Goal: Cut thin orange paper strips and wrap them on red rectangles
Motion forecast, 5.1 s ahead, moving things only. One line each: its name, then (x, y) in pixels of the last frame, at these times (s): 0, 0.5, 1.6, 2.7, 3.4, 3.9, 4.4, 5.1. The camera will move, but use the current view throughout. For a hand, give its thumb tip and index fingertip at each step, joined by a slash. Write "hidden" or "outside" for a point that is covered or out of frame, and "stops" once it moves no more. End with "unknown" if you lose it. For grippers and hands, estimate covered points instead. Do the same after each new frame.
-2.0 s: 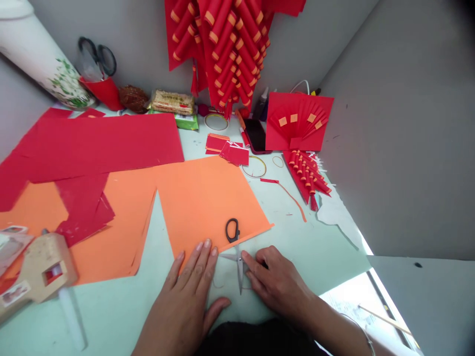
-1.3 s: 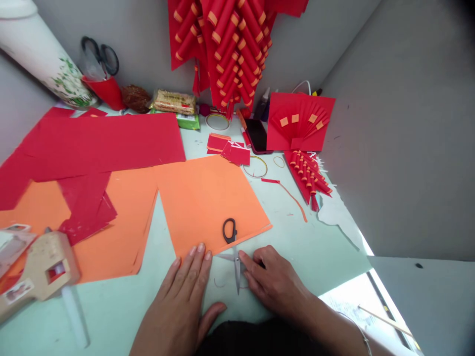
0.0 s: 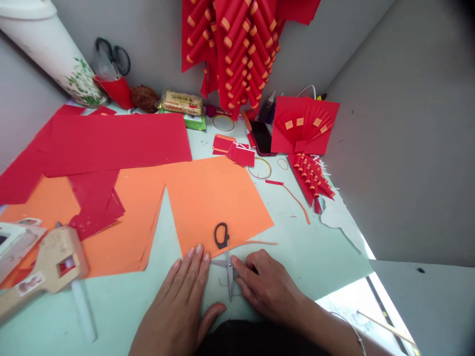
small black-handled scissors: (229, 262) (223, 263) (216, 271) (215, 269) (300, 256) (294, 209) stops
thin orange paper strip: (249, 243) (241, 247) (243, 253) (237, 258) (278, 243) (308, 201) stops
left hand: (223, 304)/(212, 258) (216, 308)/(206, 261) (219, 310)/(206, 261) (178, 299)/(188, 270) (215, 269)/(211, 265) (208, 275)/(209, 249) (213, 269)/(212, 251) (219, 263)/(225, 258)
right hand: (240, 278)/(231, 259) (236, 279)/(227, 260) (228, 288)/(218, 267) (226, 283)/(217, 267) (316, 263)/(296, 255) (282, 233)/(281, 217) (266, 240)/(259, 238) (272, 242)/(261, 246)

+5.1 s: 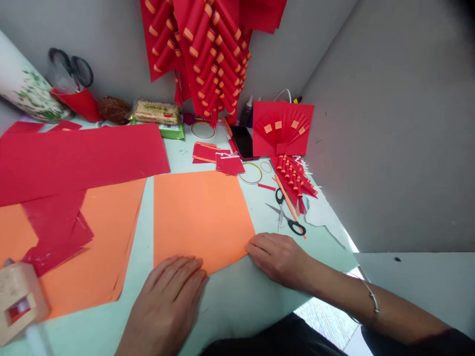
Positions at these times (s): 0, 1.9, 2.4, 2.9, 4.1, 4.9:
square orange paper sheet: (202, 220) (187, 235) stops
smartphone in a red case: (243, 142) (234, 135) (237, 138) (244, 139) hidden hidden
right hand: (257, 251)/(248, 256) (229, 145)/(245, 129) (239, 149)/(244, 146) (249, 137)/(246, 143) unknown

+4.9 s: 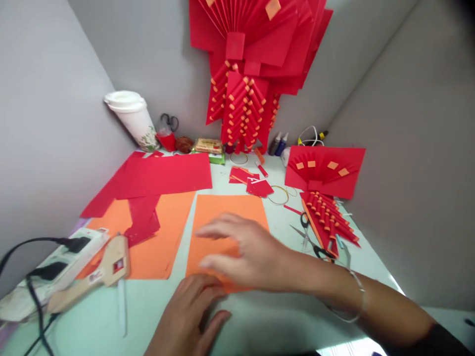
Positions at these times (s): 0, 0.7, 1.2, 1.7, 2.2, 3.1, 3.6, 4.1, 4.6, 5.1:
square orange paper sheet: (229, 222) (233, 234) (232, 235) (233, 233) stops
left hand: (225, 310)/(223, 291) (231, 289)/(231, 284) (247, 287)/(244, 287) (249, 278)/(245, 287) (250, 277)/(245, 285) (253, 274)/(246, 283) stops
right hand: (223, 255)/(215, 238) (269, 284)/(264, 286) (270, 282)/(265, 284) (273, 278)/(269, 282) (273, 276)/(273, 282) (273, 275)/(275, 279) (275, 274)/(276, 278) (275, 275)/(279, 278) (279, 274)/(279, 274) (277, 282)/(267, 278)

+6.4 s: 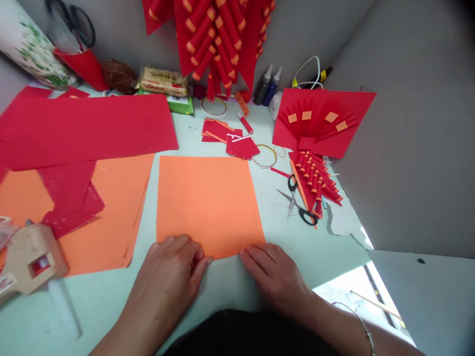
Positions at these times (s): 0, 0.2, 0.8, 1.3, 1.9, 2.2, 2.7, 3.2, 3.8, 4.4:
left hand: (206, 256)/(199, 267) (204, 256)/(198, 266) (197, 267)/(190, 271) (191, 268)/(184, 273) (185, 266)/(177, 275) (184, 264)/(176, 274) (175, 267)/(168, 279) (172, 272)/(161, 282) (163, 274)/(156, 284) (186, 316)/(215, 296)
right hand: (255, 270)/(239, 255) (252, 273)/(232, 256) (249, 275)/(230, 257) (252, 274)/(231, 257) (252, 275)/(231, 257) (253, 274)/(231, 256) (253, 274)/(232, 259) (245, 278)/(223, 261) (233, 283)/(212, 262) (231, 281)/(214, 263)

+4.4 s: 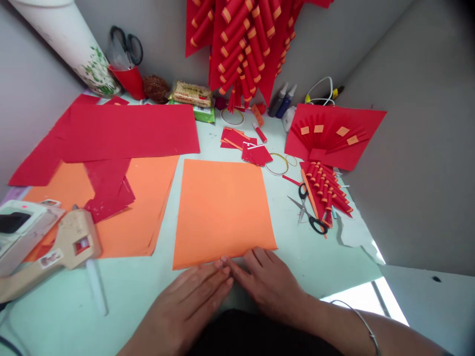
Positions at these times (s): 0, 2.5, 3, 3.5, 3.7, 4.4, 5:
square orange paper sheet: (223, 210) (224, 209) (224, 209) (225, 210) (223, 209) (214, 210) (212, 210)
left hand: (201, 305)/(230, 288) (183, 294)/(185, 270) (228, 287)/(242, 270) (225, 285)/(238, 268) (220, 287)/(237, 271) (235, 276)/(244, 262) (246, 272)/(252, 255)
right hand: (241, 279)/(227, 259) (287, 271)/(270, 252) (283, 269)/(268, 251) (255, 273)/(243, 257) (260, 275)/(245, 257) (275, 262)/(261, 247) (311, 216)/(305, 210)

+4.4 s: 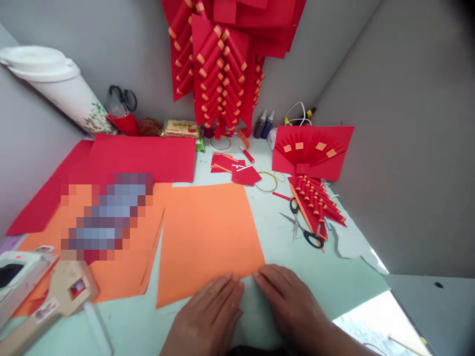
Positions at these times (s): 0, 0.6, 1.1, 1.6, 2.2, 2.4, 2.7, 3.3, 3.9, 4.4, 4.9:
small black-handled scissors: (296, 222) (297, 220) (298, 233) (287, 257) (282, 260) (281, 263) (279, 262) (279, 261) (279, 261) (279, 262) (281, 265)
thin orange paper strip: (304, 214) (304, 214) (322, 203) (307, 238) (312, 238) (311, 244) (316, 247) (320, 245) stops
left hand: (233, 309)/(242, 290) (244, 302)/(250, 282) (252, 314)/(251, 284) (247, 318)/(253, 284) (252, 310)/(254, 279) (254, 315)/(260, 280) (255, 321)/(260, 278) (257, 320)/(263, 276) (256, 321)/(260, 277) (257, 324)/(262, 276) (259, 323)/(257, 278)
right hand: (274, 287)/(258, 272) (307, 232)/(301, 226) (299, 240)/(300, 241) (289, 263)/(292, 266) (290, 265)/(282, 258) (289, 270)/(281, 259) (296, 279)/(281, 262) (295, 280)/(283, 262) (296, 279)/(282, 264) stops

